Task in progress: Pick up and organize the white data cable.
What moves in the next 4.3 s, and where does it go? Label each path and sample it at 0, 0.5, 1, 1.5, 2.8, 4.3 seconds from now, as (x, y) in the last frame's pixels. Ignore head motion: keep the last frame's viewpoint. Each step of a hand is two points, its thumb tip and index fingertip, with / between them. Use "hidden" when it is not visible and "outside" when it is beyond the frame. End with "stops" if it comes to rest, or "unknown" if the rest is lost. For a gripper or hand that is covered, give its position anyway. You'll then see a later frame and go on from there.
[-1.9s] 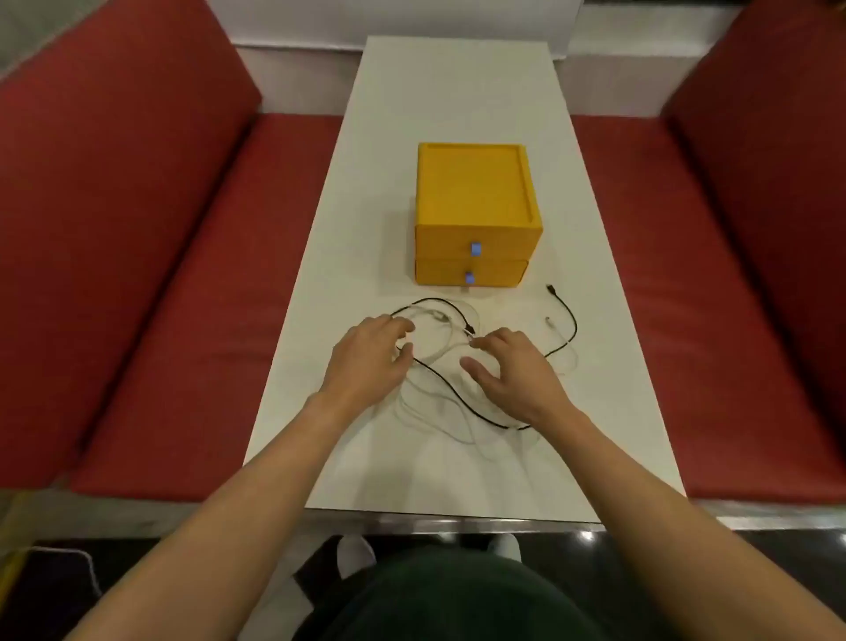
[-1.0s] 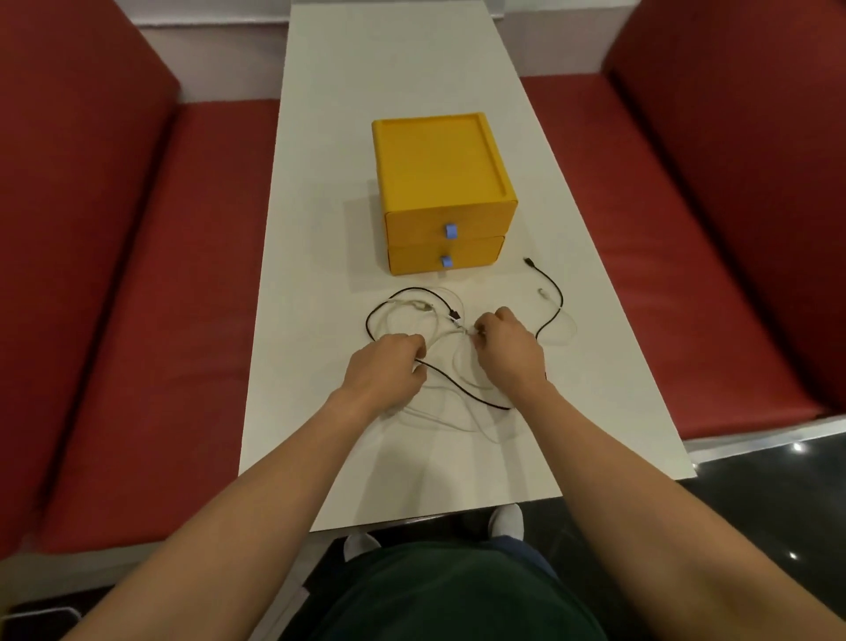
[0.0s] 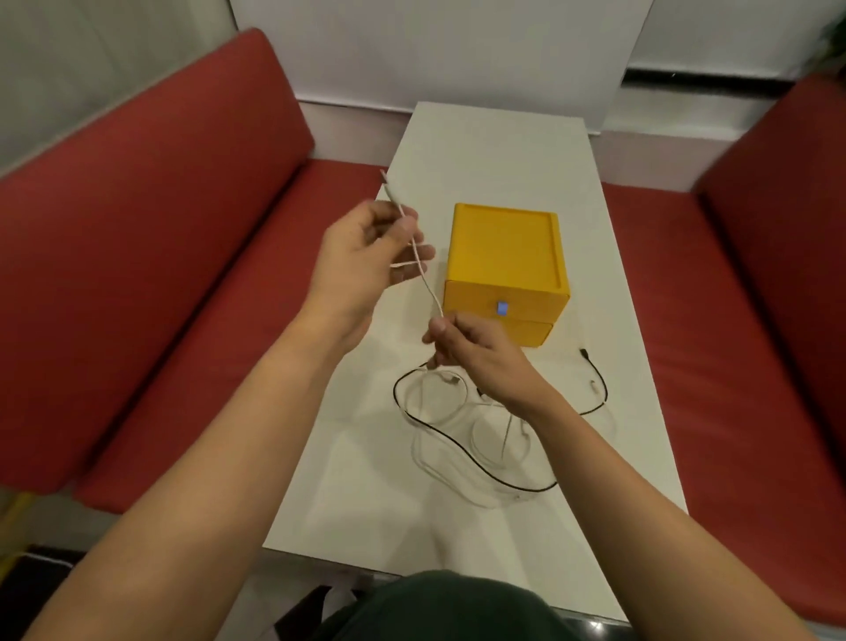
white data cable: (434, 299) (424, 331) (448, 330) (450, 277) (426, 365) (493, 427)
left hand: (409, 224)/(416, 221) (366, 250)/(368, 260) (457, 296)/(459, 305) (321, 209)/(334, 218) (523, 333)/(489, 360) (376, 365)/(356, 357)
right hand: (434, 322)/(428, 344) (470, 286)/(460, 308) (465, 287)/(452, 310) (514, 327)/(539, 354) (504, 288)/(497, 262) (647, 495)/(640, 483)

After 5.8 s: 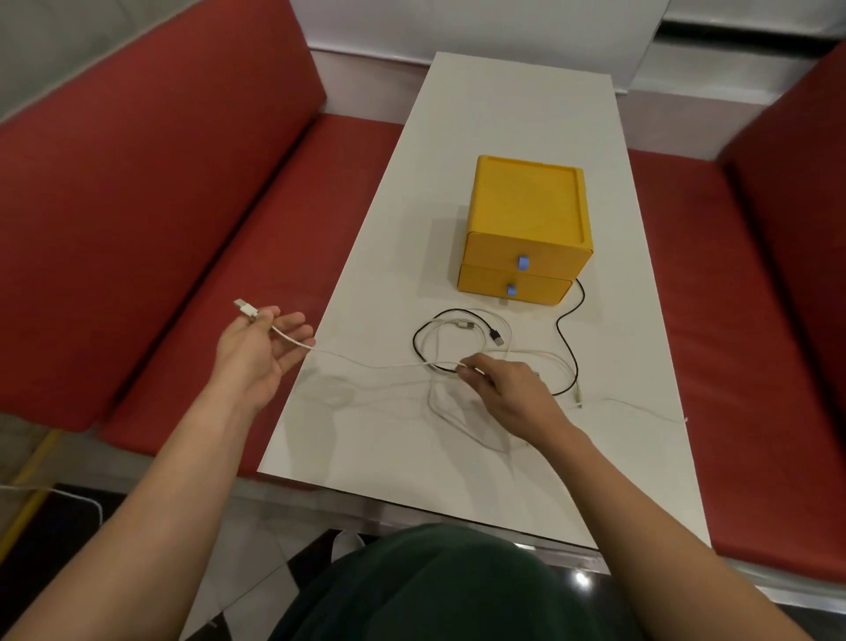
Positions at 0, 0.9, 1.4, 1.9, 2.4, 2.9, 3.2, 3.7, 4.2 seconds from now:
white data cable: (403, 366) (477, 397) (481, 378) (476, 391) (465, 391) (466, 433) (470, 427) (467, 426) (456, 419)
black data cable: (443, 369) (443, 369) (443, 369) (443, 369) (443, 369) (443, 369) (489, 382) (490, 400) (488, 399)
left hand: (271, 314)/(281, 313) (375, 373)/(376, 375) (354, 350)/(350, 362) (332, 345)/(336, 343) (286, 270)/(291, 276) (353, 261)/(374, 264) (363, 271)/(384, 263) (362, 269)/(380, 261) (348, 268)/(367, 253)
right hand: (464, 369)/(462, 372) (548, 409)/(535, 405) (569, 394)/(559, 391) (575, 426)/(567, 425) (538, 431)/(529, 431) (518, 344)/(513, 341) (499, 343)/(506, 341) (520, 346)/(506, 341) (502, 323)/(499, 321)

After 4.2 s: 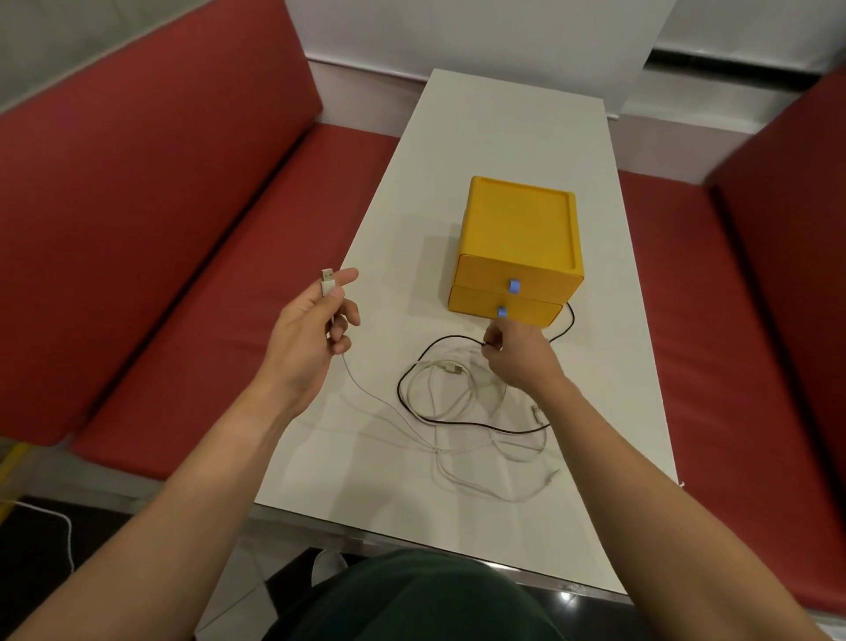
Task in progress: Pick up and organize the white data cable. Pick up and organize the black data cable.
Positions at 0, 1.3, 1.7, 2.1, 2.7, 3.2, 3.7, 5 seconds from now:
white data cable: (443, 448) (416, 439) (418, 416) (423, 415) (407, 455) (413, 437) (414, 417) (423, 393)
black data cable: (476, 424) (470, 435) (465, 408) (457, 386) (462, 385) (409, 301) (438, 309) (430, 361)
left hand: (336, 290)/(357, 275) (386, 265)/(408, 268) (362, 234)/(379, 240) (316, 216)/(340, 226) (395, 264)/(379, 283) (354, 224)/(361, 253) (357, 208)/(364, 242) (440, 258)/(405, 285)
right hand: (492, 346)/(489, 344) (393, 246)/(388, 231) (383, 262)/(384, 257) (399, 315)/(388, 269) (421, 297)/(427, 303) (436, 302)/(436, 304) (465, 371)/(463, 370) (463, 318)/(456, 318)

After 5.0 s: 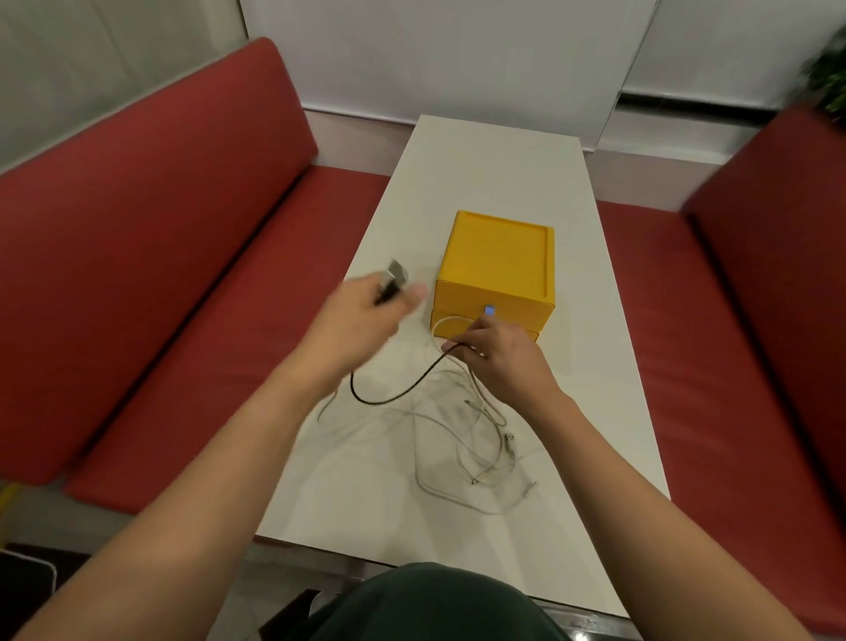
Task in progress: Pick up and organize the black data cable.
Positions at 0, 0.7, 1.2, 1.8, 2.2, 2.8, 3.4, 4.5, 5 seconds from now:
white data cable: (410, 412) (417, 392) (415, 395) (413, 396) (414, 407) (428, 410) (435, 403) (371, 388) (374, 402)
black data cable: (416, 382) (429, 275) (399, 359) (388, 279) (392, 393) (404, 409) (437, 384) (403, 355) (477, 440)
left hand: (422, 285)/(390, 311) (408, 275)/(407, 304) (409, 290)/(405, 321) (380, 280)/(368, 313) (360, 279)/(361, 311) (386, 308)/(397, 317) (358, 288)/(369, 309) (272, 186)/(295, 247) (382, 256)/(396, 281)
right hand: (449, 342)/(443, 342) (478, 356)/(480, 358) (431, 379)/(444, 324) (507, 316)/(503, 321) (524, 395)/(515, 398) (513, 369)/(507, 345) (541, 353)/(553, 367) (412, 370)/(393, 351) (410, 285)/(417, 241)

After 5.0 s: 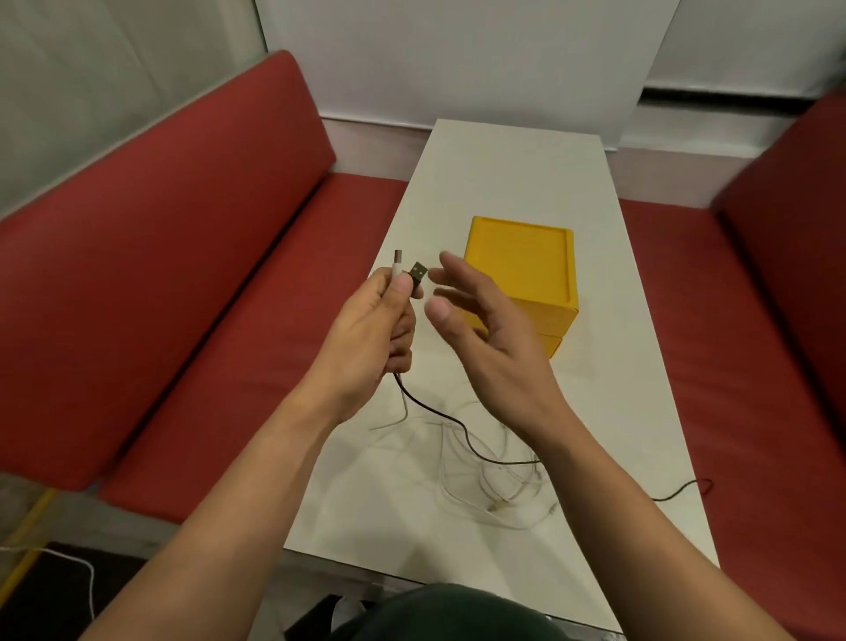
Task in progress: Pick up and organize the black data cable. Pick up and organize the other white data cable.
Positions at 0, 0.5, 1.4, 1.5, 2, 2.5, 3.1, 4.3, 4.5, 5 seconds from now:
white data cable: (397, 422) (399, 405) (433, 354) (443, 353) (452, 401) (479, 375) (502, 440) (444, 538) (460, 531) (466, 503)
black data cable: (502, 463) (506, 461) (433, 355) (443, 354) (449, 406) (480, 374) (502, 440) (499, 509) (501, 515) (479, 492)
off-white data cable: (476, 423) (476, 423) (476, 423) (476, 423) (476, 423) (476, 423) (476, 423) (500, 419) (503, 405) (413, 410)
left hand: (403, 274)/(418, 299) (427, 293)/(437, 315) (277, 248)/(299, 261) (268, 259)/(287, 269) (491, 355)/(484, 378) (420, 366)/(380, 378) (398, 415)/(367, 427) (418, 391)/(416, 414) (410, 346)/(392, 371) (394, 310)/(425, 316)
right hand: (433, 305)/(438, 258) (436, 271)/(450, 253) (475, 364)/(473, 395) (497, 364)/(498, 394) (490, 350)/(491, 374) (536, 375)/(550, 401) (612, 460)/(642, 489) (511, 360)/(517, 355) (536, 316)/(541, 306) (424, 328)/(424, 318)

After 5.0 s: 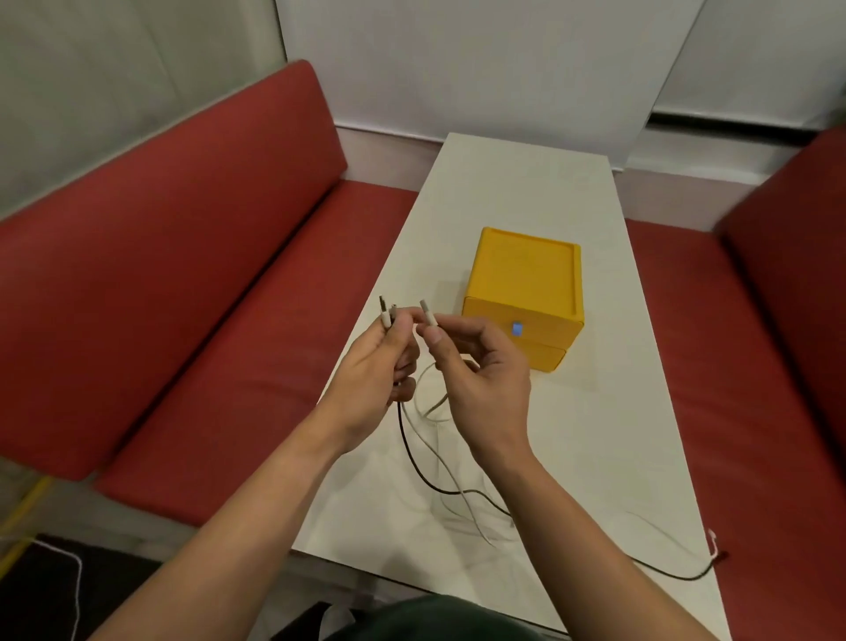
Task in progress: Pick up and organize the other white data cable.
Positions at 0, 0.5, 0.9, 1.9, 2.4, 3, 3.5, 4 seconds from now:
white data cable: (469, 505) (462, 504) (462, 511) (445, 523) (459, 491) (445, 464) (467, 474) (489, 496)
black data cable: (482, 494) (466, 487) (482, 487) (482, 499) (490, 467) (485, 470) (500, 471) (518, 478)
off-white data cable: (430, 403) (416, 407) (435, 403) (442, 408) (411, 418) (518, 371) (437, 401) (427, 407)
white data cable: (446, 509) (446, 509) (446, 509) (446, 509) (446, 509) (446, 509) (446, 509) (499, 534)
left hand: (406, 312)/(436, 319) (396, 309)/(442, 311) (396, 315)/(424, 337) (413, 330)/(420, 366) (363, 289)/(373, 332) (267, 252)/(282, 291) (317, 274)/(330, 312) (373, 289)/(380, 330)
right hand: (434, 331)/(435, 321) (407, 333)/(406, 318) (422, 301)/(416, 285) (399, 305)/(389, 296) (392, 341)/(395, 328) (544, 344)/(577, 386) (542, 434)/(564, 440) (580, 567)/(575, 540)

